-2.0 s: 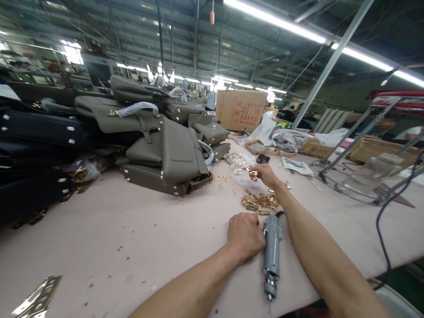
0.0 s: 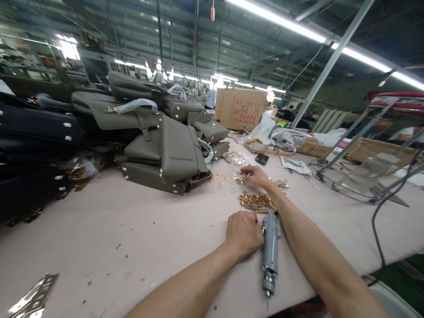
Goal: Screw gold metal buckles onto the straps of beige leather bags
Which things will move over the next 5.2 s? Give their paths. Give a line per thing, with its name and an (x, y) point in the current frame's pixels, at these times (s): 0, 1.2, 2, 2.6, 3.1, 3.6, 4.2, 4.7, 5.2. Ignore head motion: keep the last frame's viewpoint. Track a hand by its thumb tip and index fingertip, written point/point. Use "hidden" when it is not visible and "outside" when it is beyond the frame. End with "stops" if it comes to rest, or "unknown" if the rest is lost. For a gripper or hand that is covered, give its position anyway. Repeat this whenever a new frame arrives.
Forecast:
right hand: (243, 178)/(239, 173) (252, 183)/(246, 179) (239, 186)/(241, 186) (248, 180)/(249, 179) (236, 181)/(241, 173) (237, 179)/(237, 178) (245, 189)/(243, 187) (254, 178)/(256, 177) (261, 168)/(258, 165)

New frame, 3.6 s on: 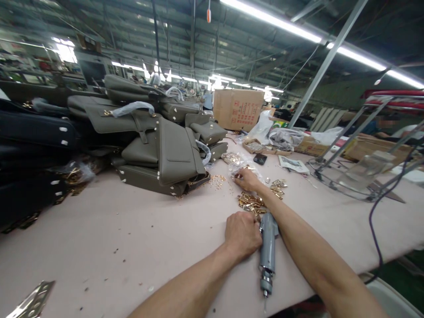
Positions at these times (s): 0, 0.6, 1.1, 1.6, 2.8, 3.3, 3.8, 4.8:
black pen: hidden hidden hidden hidden hidden (302, 170) (289, 162) (286, 163)
right hand: (234, 179)/(234, 179) (242, 190)/(240, 188) (251, 179)/(253, 177) (258, 168)/(255, 165) unknown

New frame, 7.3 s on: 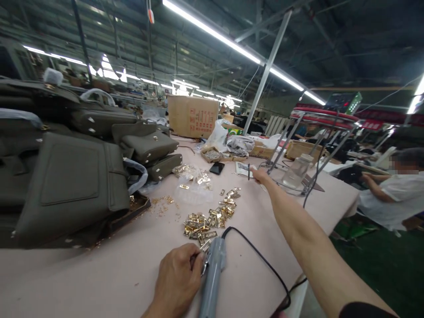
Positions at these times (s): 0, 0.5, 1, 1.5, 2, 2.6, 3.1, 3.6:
gold metal buckle plate: (205, 246) hidden hidden hidden (200, 255) hidden hidden hidden
left hand: (199, 254)/(197, 269) (196, 260)/(196, 271) (196, 264)/(196, 270) (197, 260)/(197, 269) (203, 265)/(198, 273) unknown
right hand: (247, 170)/(252, 174) (220, 198)/(223, 200) (199, 175)/(202, 176) (231, 190)/(233, 191) (249, 212)/(248, 211) outside unknown

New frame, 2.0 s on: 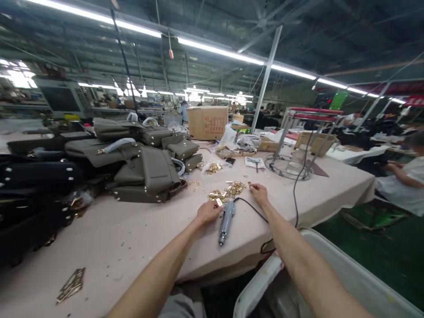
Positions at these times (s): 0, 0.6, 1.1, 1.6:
gold metal buckle plate: (219, 202) outside outside outside
left hand: (221, 206)/(218, 210) outside outside outside
right hand: (250, 186)/(250, 186) (234, 251)/(231, 245) outside unknown

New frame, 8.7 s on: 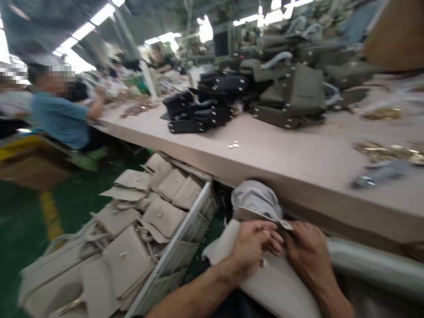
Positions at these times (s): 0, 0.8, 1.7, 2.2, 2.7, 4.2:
beige leather bag: (258, 269) (279, 276) (266, 273) (267, 272) (268, 277) (264, 281)
gold metal buckle frame: hidden hidden (287, 223) (292, 220) (282, 226) (279, 229)
left hand: (283, 233)/(282, 232) (280, 219)/(280, 217) (282, 213)/(280, 216) (284, 223)/(281, 218) (280, 225)/(282, 218) (278, 224)/(280, 220)
right hand: (281, 224)/(281, 220) (300, 237)/(293, 219) (286, 229)/(287, 224) (295, 223)/(295, 218) (285, 228)/(287, 232) (275, 226)/(279, 240)

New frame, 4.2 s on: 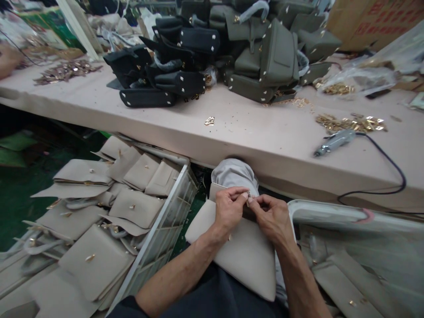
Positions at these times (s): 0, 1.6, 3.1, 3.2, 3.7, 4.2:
beige leather bag: (238, 247) (260, 280) (257, 261) (257, 257) (256, 242) (253, 239)
gold metal buckle plate: (247, 197) (268, 223) (255, 218) (256, 215) (253, 212) (250, 206)
gold metal buckle frame: (250, 200) hidden (258, 220) (259, 217) (255, 213) (252, 208)
left hand: (249, 195)/(251, 191) (259, 230)/(273, 226) (259, 220)/(259, 209) (259, 219)/(259, 208) (252, 209)/(256, 204) (252, 205)/(254, 200)
right hand: (248, 198)/(250, 208) (267, 221)/(267, 235) (263, 219)/(258, 217) (262, 218)/(259, 216) (260, 211)/(259, 212) (258, 210)/(254, 207)

